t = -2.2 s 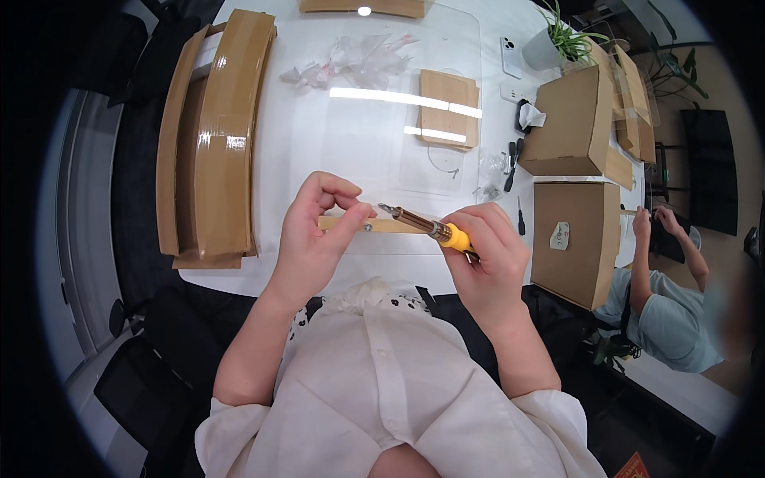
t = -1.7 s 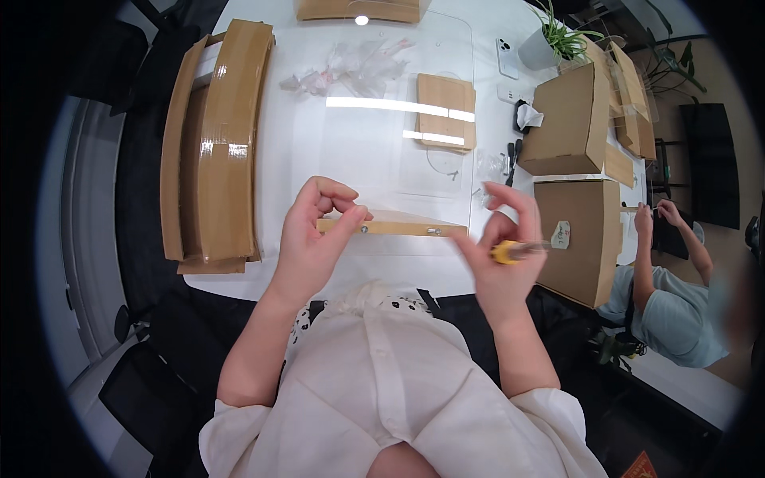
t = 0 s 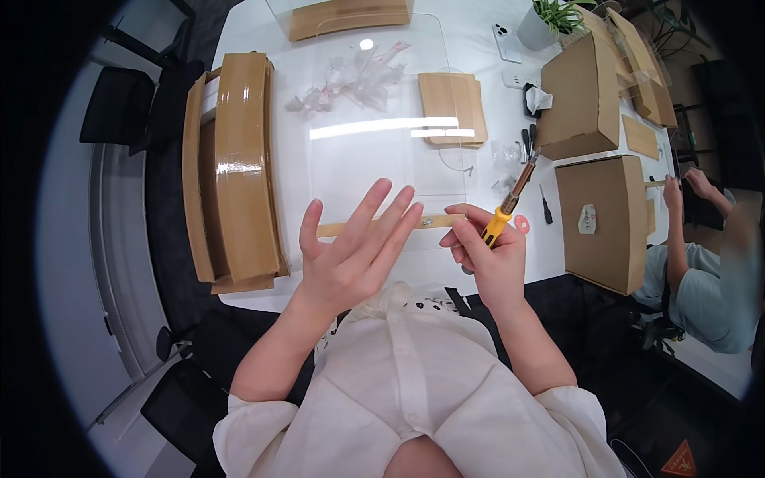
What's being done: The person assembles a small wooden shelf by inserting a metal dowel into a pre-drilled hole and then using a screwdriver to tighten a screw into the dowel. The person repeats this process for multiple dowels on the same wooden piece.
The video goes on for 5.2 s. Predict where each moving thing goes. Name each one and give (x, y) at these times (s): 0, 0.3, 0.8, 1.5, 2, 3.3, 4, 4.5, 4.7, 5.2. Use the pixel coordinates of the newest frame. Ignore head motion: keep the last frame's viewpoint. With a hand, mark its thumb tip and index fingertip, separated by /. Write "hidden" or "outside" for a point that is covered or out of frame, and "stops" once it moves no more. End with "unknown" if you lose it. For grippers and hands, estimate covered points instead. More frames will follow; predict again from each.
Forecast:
yellow-handled screwdriver: (504, 210) (502, 208) (523, 237) (477, 233) (445, 237) (444, 249) (449, 248) (456, 241) (436, 250) (439, 252)
right hand: (454, 221)/(444, 208) (454, 225)/(446, 208) (563, 251)/(552, 233) (541, 267)/(520, 247) (544, 266)/(539, 253) (525, 277)/(545, 275) (548, 256)/(556, 261) (555, 254)/(564, 258) (527, 261)/(544, 267) (524, 264)/(538, 271)

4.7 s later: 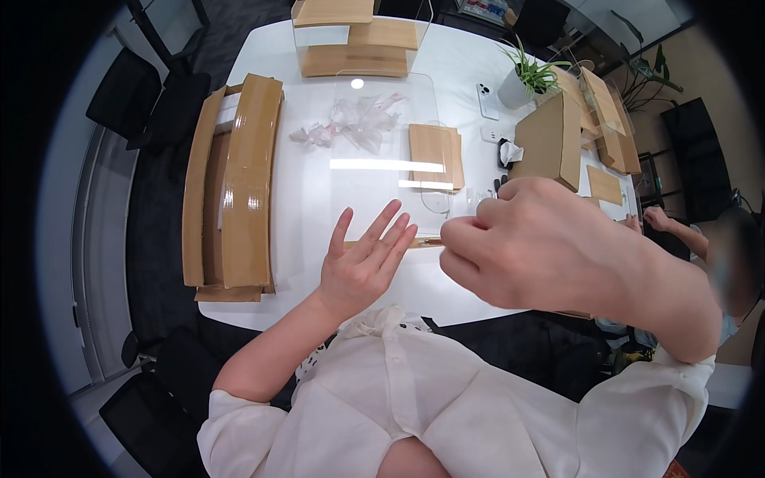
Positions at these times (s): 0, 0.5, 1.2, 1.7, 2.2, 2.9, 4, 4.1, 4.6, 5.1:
yellow-handled screwdriver: (436, 241) (440, 241) (443, 241) (445, 239) (447, 239) (449, 237) (457, 236) (450, 239) (479, 244) (463, 240)
left hand: (385, 241)/(409, 229) (388, 241)/(411, 227) (391, 240)/(411, 226) (395, 242)/(410, 228) (396, 243)/(410, 229) (395, 242)/(409, 228) (396, 241)/(413, 228) (397, 240)/(413, 228) (404, 243)/(414, 232) (404, 241)/(411, 232)
right hand: (502, 250)/(515, 249) (500, 251)/(511, 249) (494, 243)/(507, 243) (498, 240)/(508, 238) (512, 259)/(510, 247) (506, 235)/(506, 231) (505, 248)/(506, 241) (500, 245)/(505, 243) (514, 256)/(526, 255) (498, 242)/(498, 235)

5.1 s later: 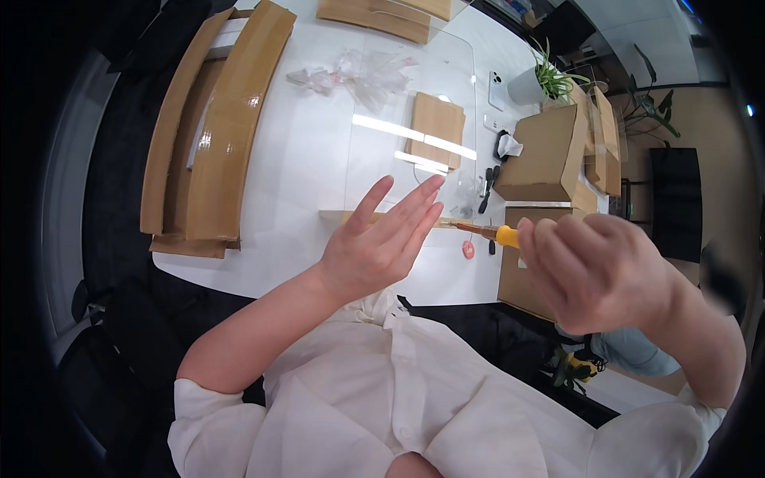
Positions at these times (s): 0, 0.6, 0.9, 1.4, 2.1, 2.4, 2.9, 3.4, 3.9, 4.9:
right hand: (537, 245)/(540, 237) (547, 252)/(536, 238) (533, 253)/(544, 245) (532, 239)/(540, 232) (531, 233)/(550, 245) (533, 237)/(532, 233) (534, 250)/(548, 251) (531, 251)/(537, 243) (539, 246)/(531, 240) (522, 243)/(541, 258)

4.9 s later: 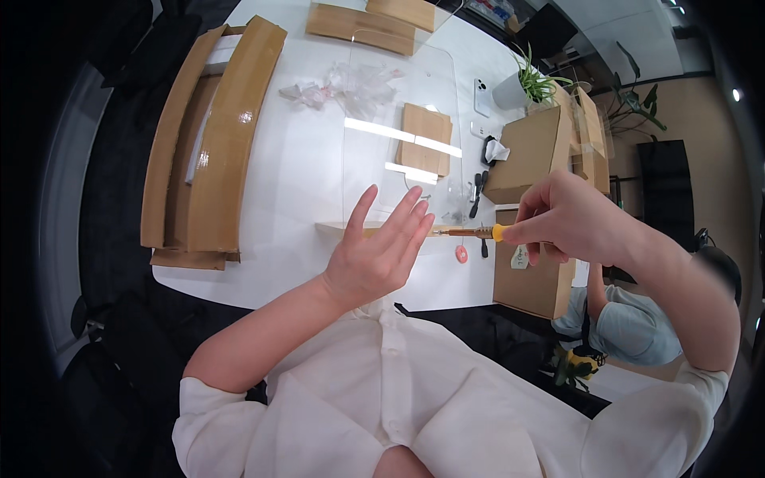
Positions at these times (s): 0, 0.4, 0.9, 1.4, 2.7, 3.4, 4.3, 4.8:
yellow-handled screwdriver: (495, 232) (535, 205) (470, 227) (472, 228) (439, 149) (442, 146) (442, 151) (443, 189)
wooden shelf board with screws: (400, 229) (402, 232) (396, 233) (388, 235) (368, 204) (371, 209) (369, 200) (358, 218)
clear acrylic panel: (403, 142) (403, 146) (393, 124) (395, 118) (307, 128) (301, 128) (329, 123) (335, 114)
left hand: (410, 230)/(424, 219) (408, 232)/(424, 220) (398, 241)/(412, 222) (324, 240)/(332, 219) (331, 241)/(309, 211) (359, 249)/(327, 199) (334, 239)/(320, 206) (314, 239)/(317, 224)
right hand: (509, 238)/(528, 251) (505, 223)/(513, 219) (434, 236)/(424, 223) (430, 239)/(422, 226) (403, 174)/(395, 176) (406, 178)/(398, 174) (406, 173)/(398, 171) (401, 206)/(392, 199)

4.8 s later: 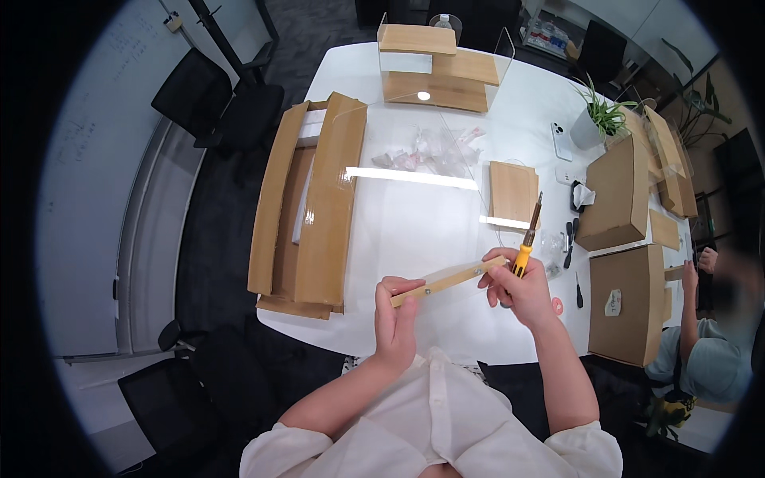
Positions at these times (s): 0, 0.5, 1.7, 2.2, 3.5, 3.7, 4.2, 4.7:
yellow-handled screwdriver: (526, 247) (521, 266) (486, 294) (452, 301) (406, 301) (424, 305) (432, 300) (449, 292)
right hand: (489, 266)/(481, 261) (479, 282)/(472, 272) (529, 306)/(507, 286) (497, 316)/(473, 303) (468, 326)/(461, 310) (480, 321)/(463, 313) (480, 318)/(482, 308) (473, 301)/(493, 301)

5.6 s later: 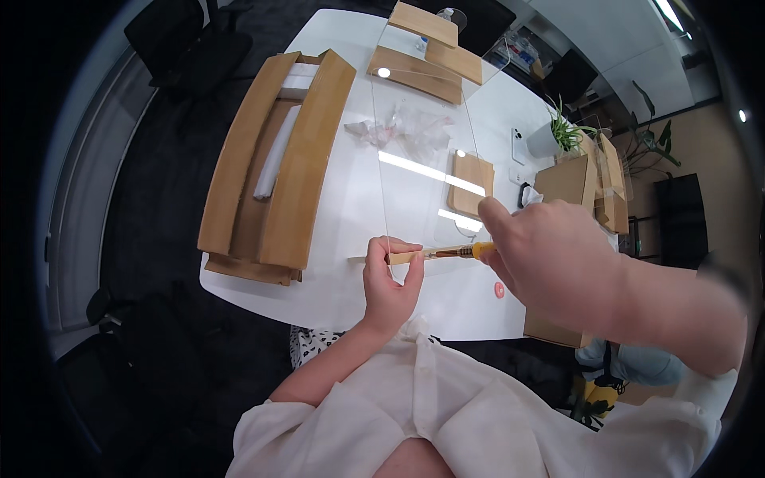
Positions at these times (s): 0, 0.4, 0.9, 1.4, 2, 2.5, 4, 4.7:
yellow-handled screwdriver: (476, 251) (458, 256) (468, 258) (462, 268) (448, 265) (465, 260) (450, 258) (465, 264)
right hand: (514, 267)/(521, 260) (515, 267)/(504, 254) (502, 278)/(506, 266) (497, 293)/(502, 283) (503, 292)/(501, 286) (502, 294)/(512, 279) (501, 279)/(490, 261) (501, 285)/(505, 277)

